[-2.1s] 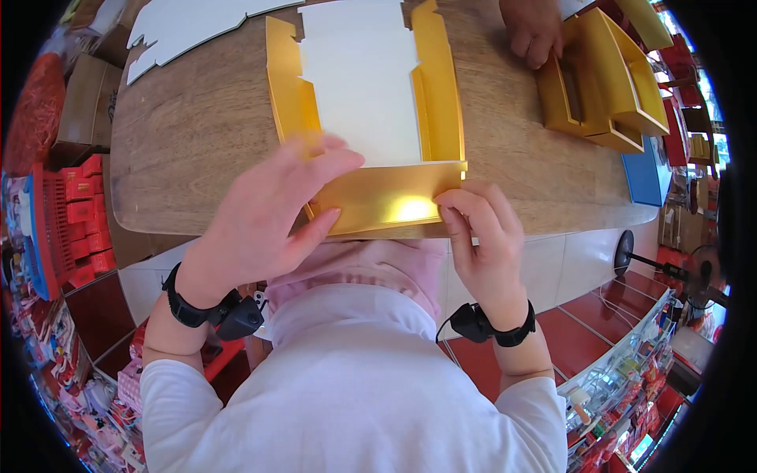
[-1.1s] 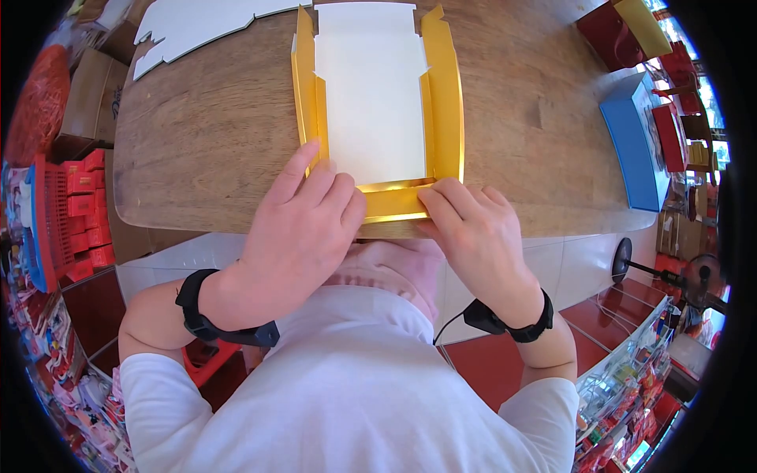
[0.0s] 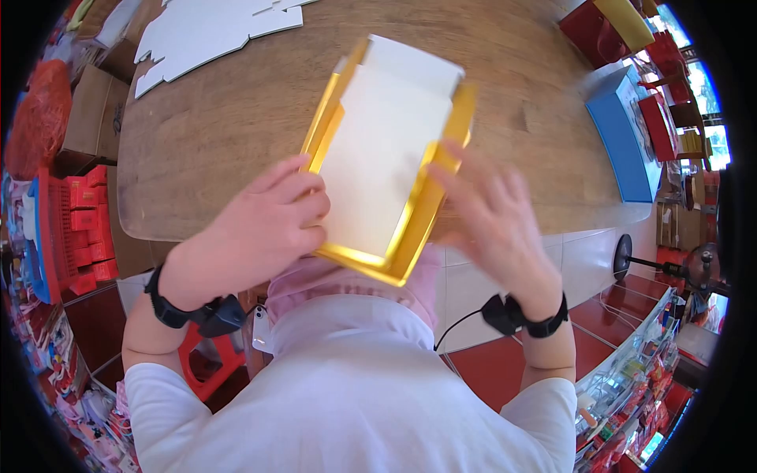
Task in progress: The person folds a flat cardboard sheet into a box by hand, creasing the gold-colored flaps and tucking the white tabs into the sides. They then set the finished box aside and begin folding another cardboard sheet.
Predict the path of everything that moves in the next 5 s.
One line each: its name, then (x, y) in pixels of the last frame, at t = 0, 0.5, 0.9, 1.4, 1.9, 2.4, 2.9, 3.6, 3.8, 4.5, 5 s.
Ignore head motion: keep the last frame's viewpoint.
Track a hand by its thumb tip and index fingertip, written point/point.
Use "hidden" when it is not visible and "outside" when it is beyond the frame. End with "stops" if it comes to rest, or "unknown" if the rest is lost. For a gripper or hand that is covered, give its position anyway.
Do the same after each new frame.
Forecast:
gold cardboard box with white bottom: (378, 171) (331, 151) (339, 146) (360, 127) (359, 110) (360, 103) (358, 103) (362, 105) (361, 104) (371, 133) (369, 136)
left hand: (297, 238)/(300, 237) (334, 264)/(353, 206) (343, 282)/(337, 241) (341, 213)/(320, 203) (353, 179)/(334, 180) (355, 176)/(355, 163) (336, 180)/(375, 162) (310, 193)/(372, 163) (306, 182)/(368, 159) (318, 239)/(366, 208) (327, 224)/(346, 179)
right hand: (448, 222)/(437, 179) (414, 281)/(400, 256) (472, 196)/(446, 179) (417, 217)/(432, 214) (411, 160)/(431, 170) (392, 174)/(418, 178) (395, 175)/(413, 169) (429, 185)/(428, 176) (435, 198)/(424, 184) (426, 234)/(421, 217) (419, 220)/(448, 211)

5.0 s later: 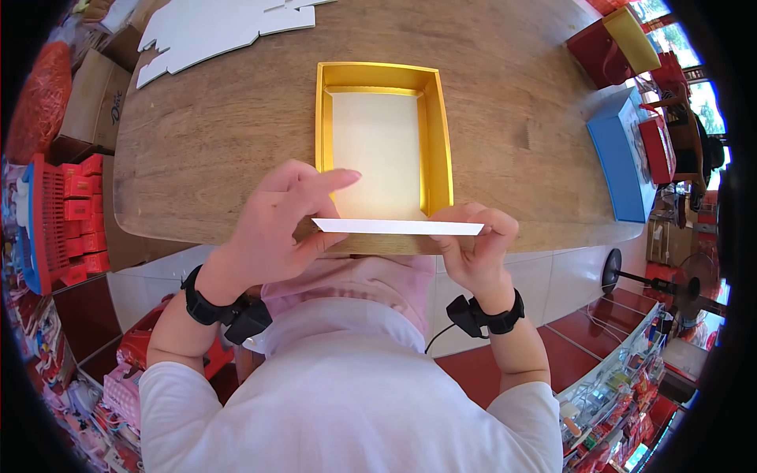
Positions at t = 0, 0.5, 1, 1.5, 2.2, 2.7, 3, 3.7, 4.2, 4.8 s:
gold cardboard box with white bottom: (378, 148) (370, 138) (371, 135) (371, 131) (370, 131) (370, 131) (370, 130) (384, 152) (387, 157) (375, 179)
left hand: (331, 233)/(354, 191) (333, 217)/(363, 169) (350, 238)/(368, 199) (346, 225)/(362, 188) (334, 212)/(332, 203) (339, 211)/(334, 206) (342, 226)/(358, 193) (298, 236)/(309, 228) (298, 224)/(297, 216) (333, 190)/(344, 105)
right hand: (422, 233)/(450, 226) (428, 215)/(430, 196) (431, 218)/(423, 191) (426, 214)/(422, 189) (429, 208)/(431, 206) (427, 206)/(429, 204) (425, 211)/(430, 205) (417, 274)/(396, 246) (402, 273)/(388, 250) (418, 279)/(408, 257)

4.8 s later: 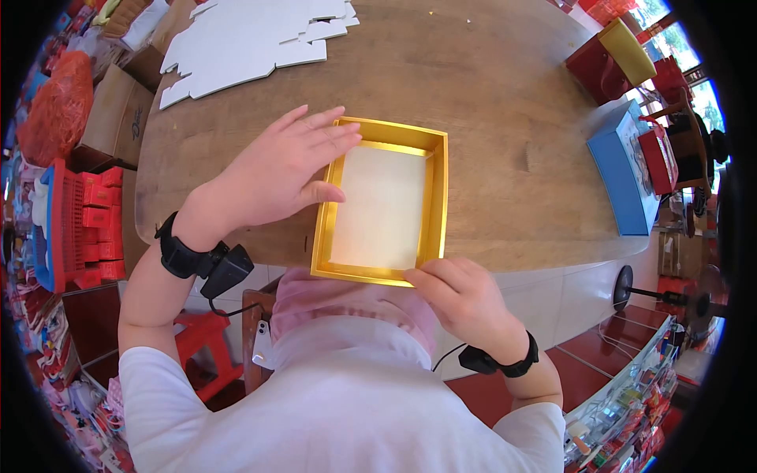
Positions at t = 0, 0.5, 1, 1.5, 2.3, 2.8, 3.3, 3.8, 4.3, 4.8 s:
gold cardboard box with white bottom: (381, 203) (541, 73) (537, 84) stops
white and gold die-cut cardboard sheet: (245, 41) (250, 24) (257, 8) (339, 168) (376, 173) (362, 164) (372, 163) (367, 171) (369, 165) (366, 162)
left hand: (342, 213)/(353, 136) (260, 77)/(259, 36) (235, 37)/(236, 30) (353, 299)/(353, 283) (399, 160)/(407, 141) (364, 249)/(365, 170) (301, 161)/(293, 148) (319, 228)/(308, 221) (322, 213)/(310, 203) (339, 279)/(354, 237)
right hand: (419, 295)/(410, 275) (528, 84)/(534, 77) (503, 96)/(520, 76) (463, 196)/(461, 160) (407, 228)/(410, 198) (402, 226)/(409, 189) (438, 196)/(465, 155) (436, 237)/(443, 230) (431, 227)/(436, 220) (430, 231)/(439, 218)

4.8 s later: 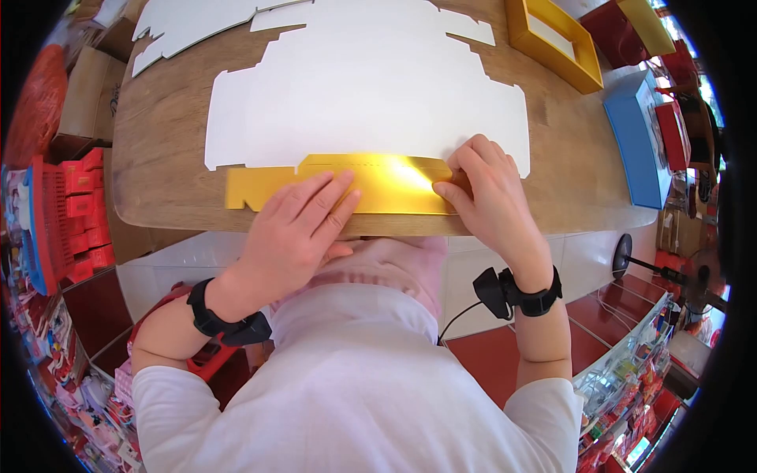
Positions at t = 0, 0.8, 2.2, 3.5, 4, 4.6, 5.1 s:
white and gold die-cut cardboard sheet: (369, 104) (367, 106) (375, 126) (380, 133) (375, 109) (384, 104) (390, 106)
left hand: (339, 244)/(354, 195) (327, 234)/(350, 198) (325, 188)/(336, 168) (302, 236)/(302, 207) (305, 181)/(297, 159) (299, 174)/(297, 158) (333, 244)/(331, 224)
right hand: (442, 187)/(453, 172) (433, 206)/(435, 187) (501, 178)/(488, 184) (465, 227)/(469, 207) (371, 242)/(384, 231) (471, 153)/(479, 146) (442, 243)/(445, 222)

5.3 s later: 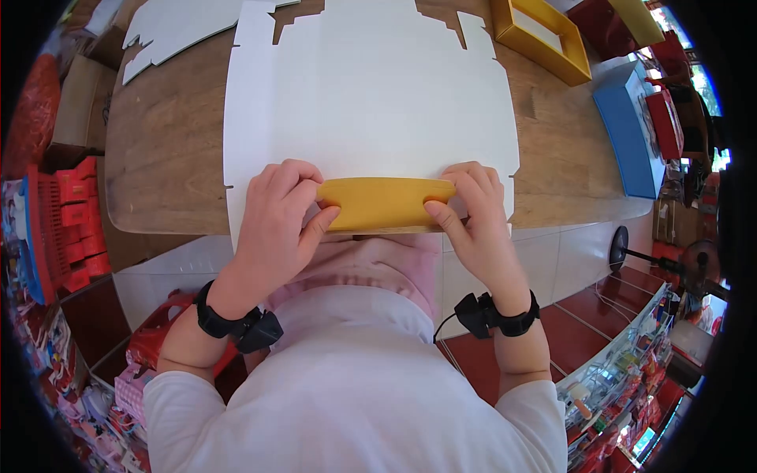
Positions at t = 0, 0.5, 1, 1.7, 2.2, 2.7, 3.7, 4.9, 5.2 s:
white and gold die-cut cardboard sheet: (376, 101) (372, 101) (367, 99) (372, 105) (371, 109) (371, 104) (425, 159) (378, 123) (386, 124)
left hand: (333, 214)/(316, 206) (330, 209)/(313, 202) (325, 225)/(334, 205) (323, 236)/(342, 217) (319, 209)/(334, 194) (320, 161)/(338, 138) (245, 203)/(264, 182) (184, 170)/(199, 125) (374, 272)/(400, 193)
right hand: (429, 203)/(440, 190) (427, 198)/(439, 184) (427, 198)/(438, 186) (427, 233)/(428, 210) (440, 208)/(445, 200) (423, 159)/(426, 145) (525, 193)/(535, 164) (422, 130)/(439, 115) (423, 133)/(435, 93)

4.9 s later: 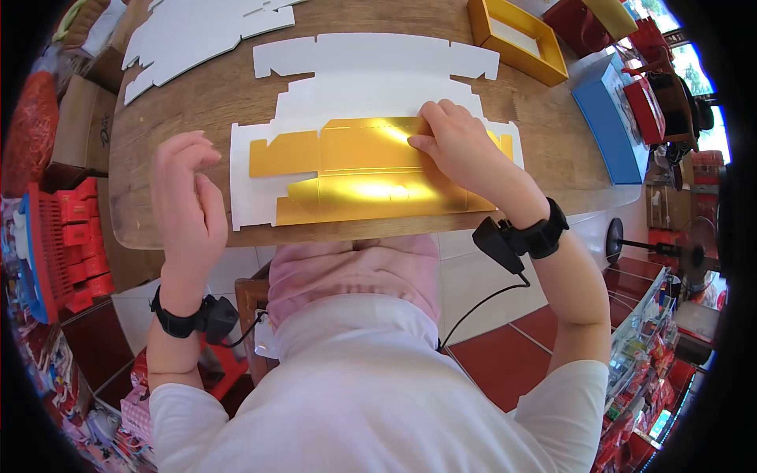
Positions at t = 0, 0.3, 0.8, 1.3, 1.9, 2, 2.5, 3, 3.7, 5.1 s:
white and gold die-cut cardboard sheet: (373, 136) (380, 136) (385, 133) (388, 118) (375, 117) (374, 118) (373, 117) (357, 114) (371, 116) (376, 126)
left hand: (195, 185)/(210, 142) (378, 274)/(397, 198) (371, 251)/(356, 164) (319, 194)/(307, 186) (325, 194)/(314, 182) (326, 194)/(314, 179) (327, 195)/(328, 169) (345, 250)/(364, 211) (340, 247)/(364, 212) (321, 172)/(333, 148)
right hand: (413, 139)/(427, 125) (414, 143)/(422, 105) (433, 171)/(458, 129) (459, 174)/(475, 167) (427, 187)/(442, 176) (426, 185)/(442, 175) (428, 182)/(442, 172) (427, 187)/(443, 172) (436, 197)/(459, 156) (321, 204)/(334, 205)

